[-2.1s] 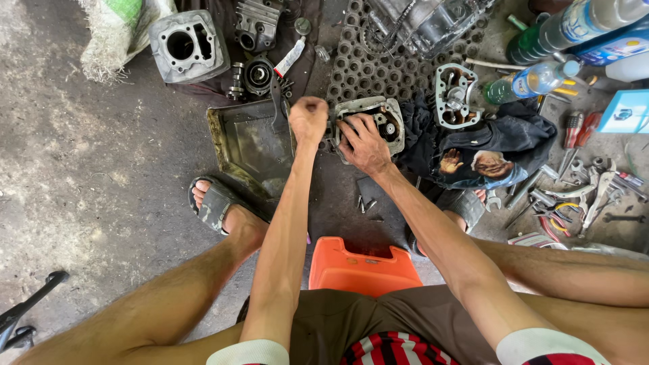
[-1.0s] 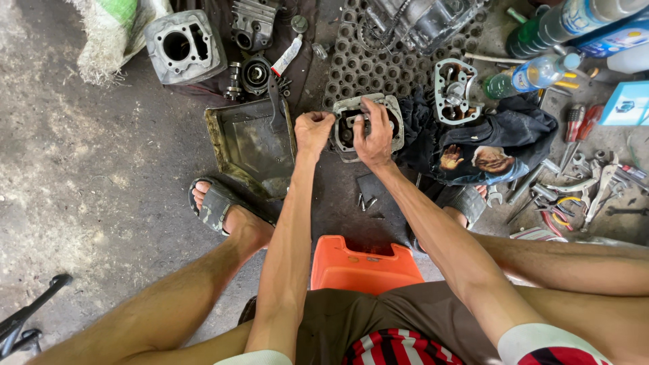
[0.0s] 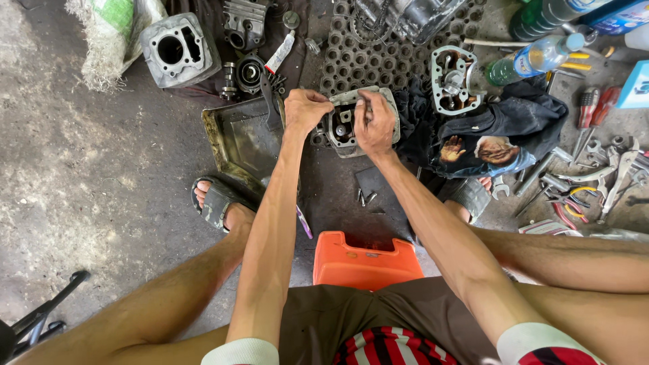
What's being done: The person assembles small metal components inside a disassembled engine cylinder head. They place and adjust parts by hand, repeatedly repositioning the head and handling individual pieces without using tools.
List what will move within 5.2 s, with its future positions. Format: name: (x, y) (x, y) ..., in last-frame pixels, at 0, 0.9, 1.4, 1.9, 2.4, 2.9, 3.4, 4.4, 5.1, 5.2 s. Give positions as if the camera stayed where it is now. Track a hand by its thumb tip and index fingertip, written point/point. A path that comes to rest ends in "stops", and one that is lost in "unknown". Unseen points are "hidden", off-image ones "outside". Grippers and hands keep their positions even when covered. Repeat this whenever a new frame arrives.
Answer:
left hand: (330, 107)/(327, 101) (329, 110)/(326, 104) (333, 110)/(330, 106) (328, 109)/(326, 103) (328, 102)/(324, 96) (315, 94)/(313, 89) (302, 101)/(299, 98) (308, 108)/(308, 105) (327, 108)/(325, 104) (326, 106)/(324, 104)
right hand: (361, 102)/(357, 94) (351, 105)/(352, 96) (352, 105)/(354, 98) (352, 106)/(354, 101) (352, 105)/(355, 103) (351, 106)/(353, 104) (330, 112)/(334, 114) (326, 83)/(339, 97) (347, 95)/(357, 85) (347, 95)/(357, 86)

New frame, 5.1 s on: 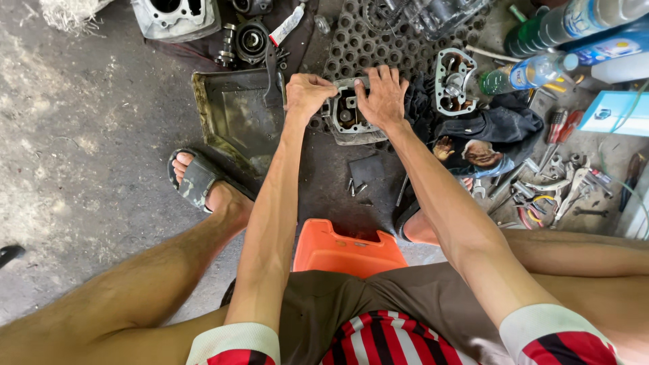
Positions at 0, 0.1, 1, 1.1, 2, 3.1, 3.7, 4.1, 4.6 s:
small thin grey piece: hidden hidden hidden hidden (369, 89) (339, 87) (340, 90) stops
left hand: (335, 92)/(333, 88) (335, 90)/(333, 87) (324, 77)/(320, 74) (327, 75)/(319, 70) (331, 91)/(338, 90) (332, 99)/(332, 95) (340, 99)/(337, 94) (338, 101)/(339, 98) (330, 81)/(331, 82)
right hand: (357, 82)/(366, 74) (358, 81)/(366, 74) (347, 50)/(344, 60) (345, 58)/(339, 59) (364, 94)/(363, 84) (342, 86)/(341, 88) (346, 86)/(339, 88) (344, 89)/(341, 89) (345, 92)/(343, 87)

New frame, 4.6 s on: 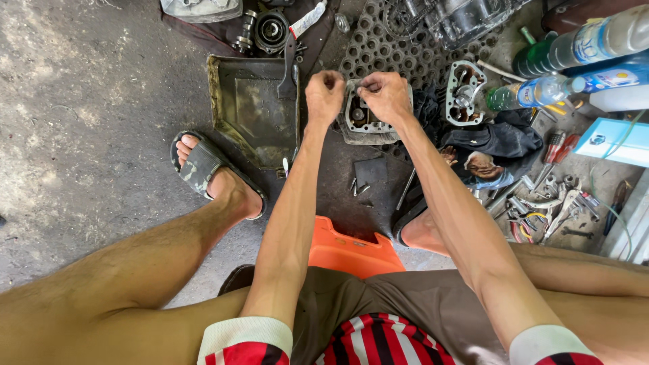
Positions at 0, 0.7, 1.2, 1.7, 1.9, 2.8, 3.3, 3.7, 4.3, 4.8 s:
left hand: (344, 80)/(344, 80) (340, 89)/(342, 84) (341, 89)/(343, 83) (340, 86)/(342, 82) (340, 87)/(342, 83) (338, 86)/(337, 89) (337, 88)/(337, 90) (337, 87)/(338, 90) (336, 85)/(338, 87) (339, 100)/(333, 100)
right hand: (358, 91)/(357, 86) (356, 92)/(357, 84) (356, 93)/(359, 88) (356, 90)/(357, 85) (358, 85)/(360, 81) (354, 90)/(356, 85) (358, 84)/(360, 78) (354, 92)/(355, 86) (352, 94)/(355, 90) (416, 100)/(419, 101)

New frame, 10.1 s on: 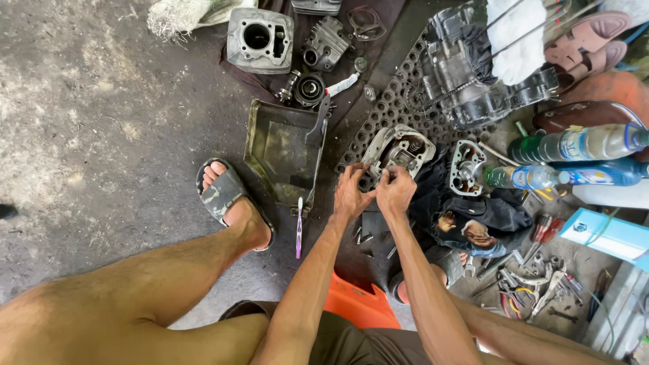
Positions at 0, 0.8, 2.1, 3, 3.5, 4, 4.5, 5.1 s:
right hand: (386, 171)/(387, 170) (382, 167)/(380, 166) (377, 166)/(377, 165) (379, 170)/(379, 171) (379, 164)/(380, 164) (383, 157)/(384, 155) (384, 157)/(384, 155) (378, 160)/(379, 157)

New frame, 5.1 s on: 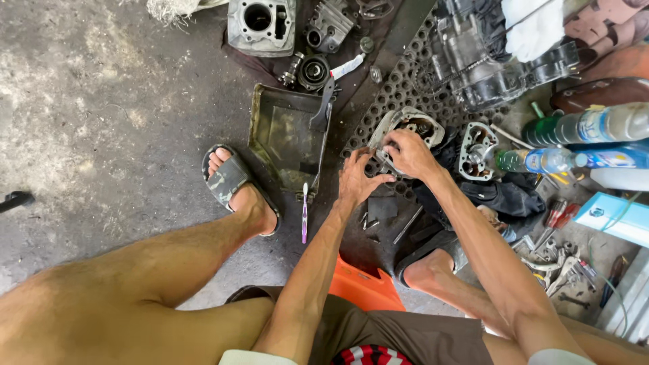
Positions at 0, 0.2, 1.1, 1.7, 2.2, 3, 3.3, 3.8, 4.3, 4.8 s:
grey metal cylinder head: (406, 139) (409, 138) (386, 130) (387, 129) (388, 129) (387, 131) stops
left hand: (394, 177)/(374, 151) (396, 164)/(378, 152) (381, 132)/(350, 115) (396, 136)/(351, 109) (395, 135)/(351, 109) (394, 136)/(351, 109) stops
right hand: (385, 143)/(386, 140) (433, 130)/(434, 129) (443, 119)/(441, 117) (417, 146)/(420, 143) (423, 148)/(424, 145) (418, 148)/(417, 145) stops

